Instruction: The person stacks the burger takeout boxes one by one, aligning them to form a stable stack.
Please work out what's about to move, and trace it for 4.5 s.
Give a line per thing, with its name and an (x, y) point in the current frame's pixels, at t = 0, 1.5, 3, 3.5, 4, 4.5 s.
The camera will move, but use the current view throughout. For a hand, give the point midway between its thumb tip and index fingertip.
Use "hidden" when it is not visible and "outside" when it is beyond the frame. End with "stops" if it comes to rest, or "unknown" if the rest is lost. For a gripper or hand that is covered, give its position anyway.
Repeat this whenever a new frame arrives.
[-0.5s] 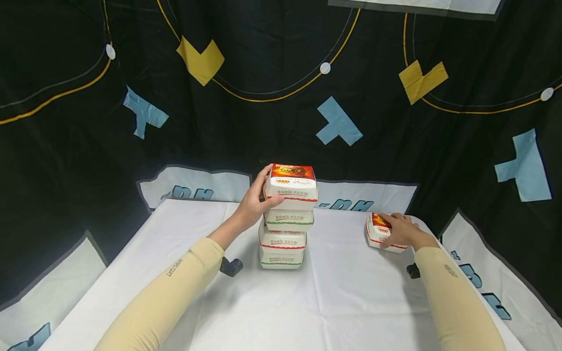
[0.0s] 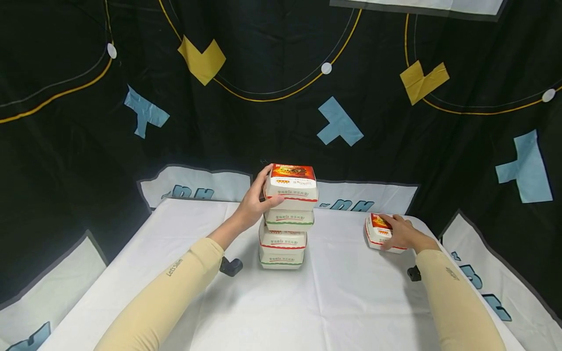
white burger box with red-orange lid: (385, 233) (380, 222) (363, 202) (359, 195) (353, 188) (350, 178)
right hand: (371, 231) (367, 219) (354, 202) (350, 195) (345, 188) (343, 177)

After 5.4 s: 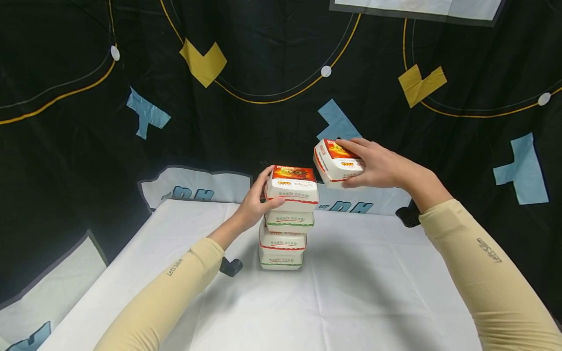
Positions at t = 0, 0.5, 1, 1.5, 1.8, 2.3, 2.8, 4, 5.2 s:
white burger box with red-orange lid: (339, 163) (329, 158) (317, 157) (306, 158) (301, 160) (295, 162) stops
right hand: (331, 163) (320, 156) (308, 156) (297, 157) (291, 159) (285, 160) (285, 153) (290, 155) (292, 160)

